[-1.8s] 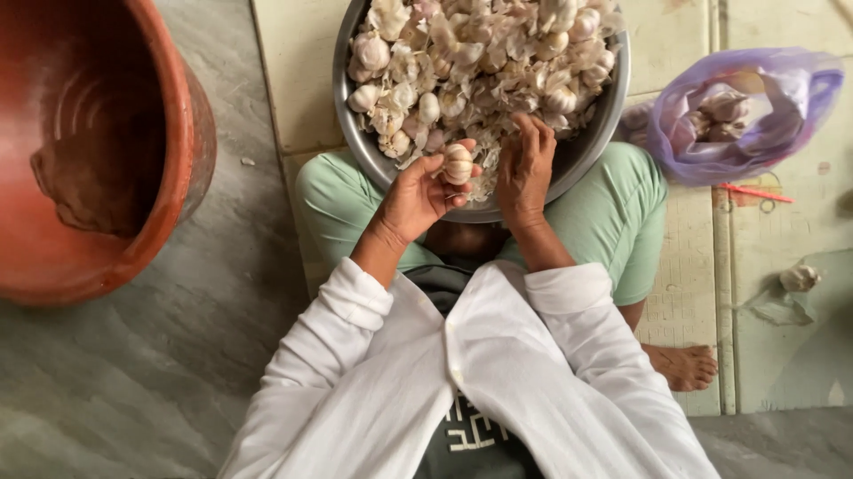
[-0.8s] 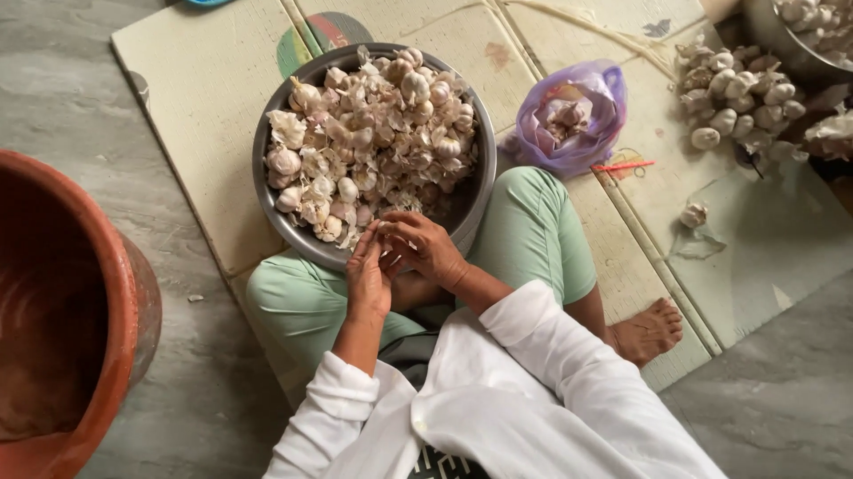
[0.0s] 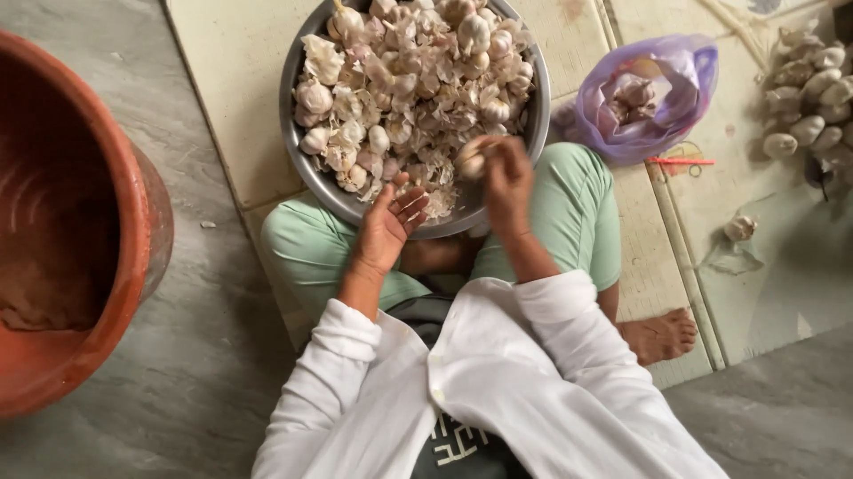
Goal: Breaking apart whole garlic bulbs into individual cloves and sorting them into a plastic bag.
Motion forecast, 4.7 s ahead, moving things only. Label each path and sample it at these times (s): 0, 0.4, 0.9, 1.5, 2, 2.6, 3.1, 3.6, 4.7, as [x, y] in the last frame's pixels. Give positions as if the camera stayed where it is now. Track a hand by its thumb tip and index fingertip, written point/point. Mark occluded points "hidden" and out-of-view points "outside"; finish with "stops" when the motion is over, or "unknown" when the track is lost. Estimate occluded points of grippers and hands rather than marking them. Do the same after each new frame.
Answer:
whole garlic bulb: [473, 158] [642, 102] hidden hidden hidden hidden hidden hidden hidden
whole garlic bulb: hidden hidden hidden hidden hidden hidden [406, 192] [406, 192] [373, 200]
left hand: [386, 188]/[403, 177] [370, 191]/[404, 182] [370, 190]/[404, 185] [339, 193]/[351, 191] [343, 192]/[356, 192] [341, 195]/[355, 196] [351, 192]/[363, 193] [354, 193]/[367, 196] [356, 182]/[380, 188]
right hand: [489, 152]/[481, 154] [661, 83]/[659, 86] [503, 141]/[493, 132] [419, 206]/[423, 194] [448, 206]/[448, 200] [387, 212]/[384, 205] [448, 216]/[449, 216] [421, 197]/[411, 186] [427, 214]/[426, 197]

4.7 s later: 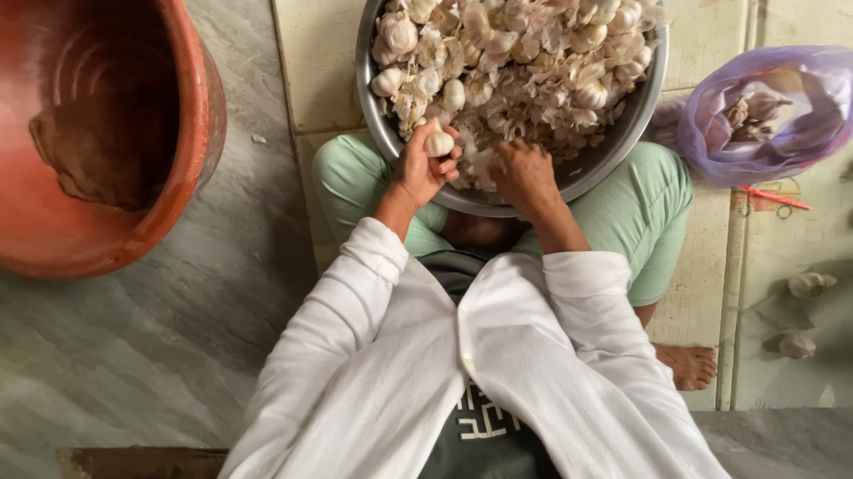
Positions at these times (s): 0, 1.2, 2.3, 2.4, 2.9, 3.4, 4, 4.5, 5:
whole garlic bulb: [439, 141] [472, 143] [471, 156] [468, 162] [473, 154] [489, 154] [498, 137] [497, 139] [488, 136]
left hand: [429, 117]/[452, 130] [479, 149]/[480, 119] [484, 132]/[478, 159] [486, 129]/[475, 163] [474, 129]/[480, 150] [501, 160]/[503, 143] [507, 142]/[510, 123] [500, 116]/[502, 122] [498, 99]/[499, 131]
right hand: [492, 171]/[495, 151] [488, 143]/[493, 141] [481, 159]/[487, 167] [481, 163]/[485, 167] [475, 160]/[485, 169] [493, 144]/[501, 168] [511, 133]/[507, 157] [524, 130]/[513, 158] [506, 137]/[511, 153]

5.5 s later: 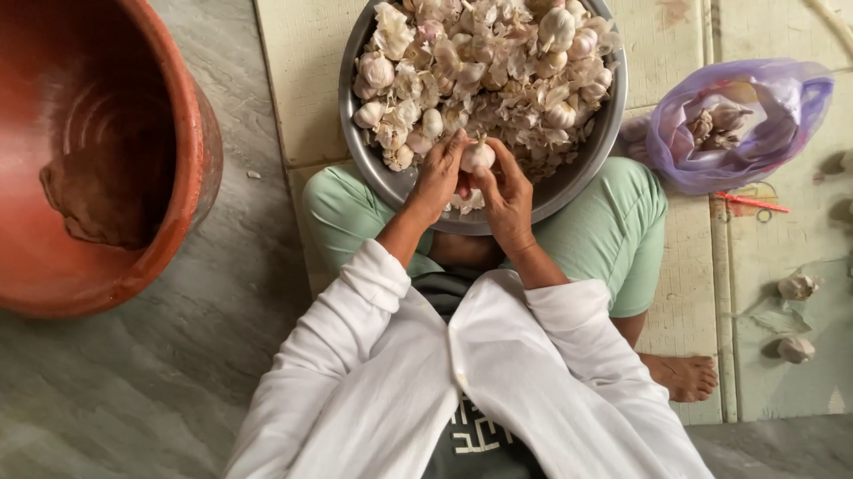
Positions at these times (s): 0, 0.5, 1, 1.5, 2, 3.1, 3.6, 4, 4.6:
whole garlic bulb: [478, 157] [476, 161] [477, 165] [473, 173] [472, 157] [445, 164] [444, 162] [456, 173] [459, 177]
left hand: [463, 131]/[477, 147] [475, 139]/[486, 142] [474, 144]/[475, 168] [455, 133]/[479, 167] [463, 144]/[473, 161] [426, 132]/[463, 153] [440, 137]/[454, 152] [464, 157]/[461, 167] [444, 148]/[456, 167]
right hand: [477, 171]/[486, 141] [491, 159]/[498, 134] [486, 159]/[485, 159] [488, 158]/[488, 162] [487, 158]/[486, 163] [499, 156]/[498, 162] [479, 169]/[476, 158] [473, 174]/[468, 167] [475, 176]/[474, 174]

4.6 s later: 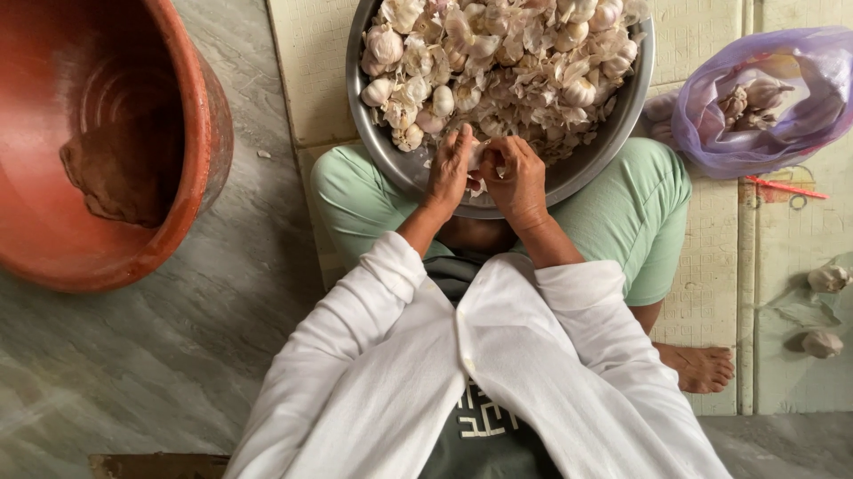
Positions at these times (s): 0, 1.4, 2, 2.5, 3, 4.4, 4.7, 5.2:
whole garlic bulb: [473, 156] [465, 137] [454, 143] [459, 163] [461, 164] [467, 156] [461, 152] [442, 140]
left hand: [458, 126]/[470, 146] [486, 131]/[476, 125] [440, 113]/[461, 125] [424, 107]/[464, 153] [442, 108]/[466, 163] [441, 104]/[461, 155] [429, 105]/[454, 98] [390, 102]/[451, 122]
right hand: [489, 155]/[488, 153] [507, 153]/[506, 142] [517, 155]/[510, 146] [463, 185]/[468, 148] [463, 183]/[473, 171] [470, 172]/[472, 149] [463, 174]/[469, 166] [470, 176]/[472, 172]

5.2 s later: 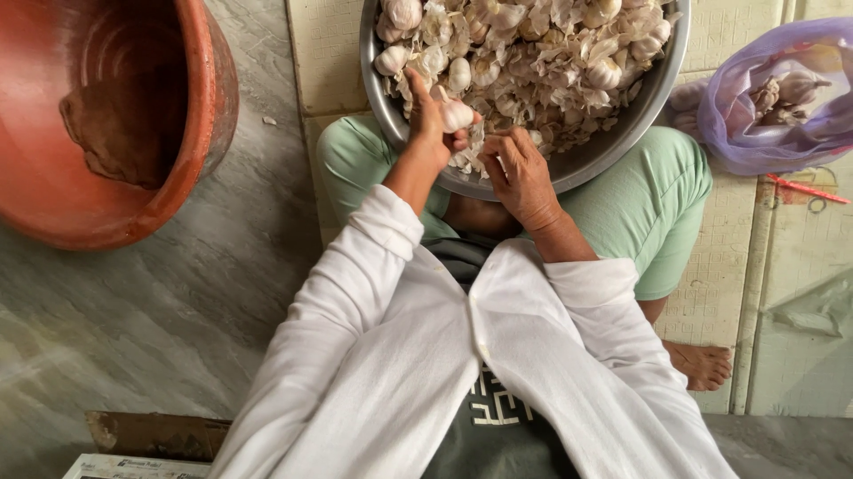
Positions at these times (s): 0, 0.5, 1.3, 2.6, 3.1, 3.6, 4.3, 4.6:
whole garlic bulb: [456, 116] [468, 128] [482, 130] [486, 132] [479, 130] [484, 135] [493, 119] [499, 117]
left hand: [404, 70]/[466, 98] [445, 73]/[483, 123] [484, 97]/[496, 117] [490, 103]/[494, 133] [474, 93]/[486, 131] [482, 103]/[501, 117] [483, 84]/[510, 122] [486, 79]/[520, 108]
right hand: [484, 155]/[487, 151] [480, 152]/[490, 129] [494, 136]/[501, 126] [505, 125]/[510, 128] [505, 127]/[513, 129] [503, 128]/[514, 135] [538, 127]/[530, 132] [558, 130]/[554, 114]

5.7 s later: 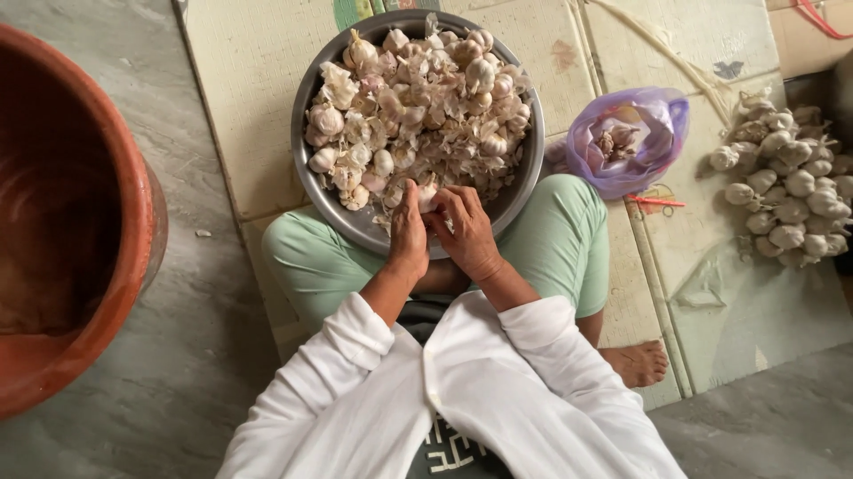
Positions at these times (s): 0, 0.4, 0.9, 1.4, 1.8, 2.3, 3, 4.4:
whole garlic bulb: [426, 198] [431, 203] [404, 212] [391, 209] [377, 203] [388, 205] [402, 210] [388, 198]
steel basin of garlic: [417, 134] [417, 134] [417, 134] [417, 134] [408, 147] [410, 148] [404, 157] [404, 157]
left hand: [402, 179]/[427, 194] [423, 177]/[437, 186] [392, 192]/[417, 202] [381, 194]/[398, 197] [358, 189]/[384, 181] [377, 191]/[395, 176] [397, 193]/[408, 193] [376, 179]/[391, 185]
right hand: [425, 211]/[433, 198] [428, 217]/[438, 215] [404, 225]/[411, 230] [402, 230]/[410, 230] [411, 278]/[407, 251] [428, 266]/[413, 259] [391, 228]/[401, 201] [413, 235]/[407, 236]

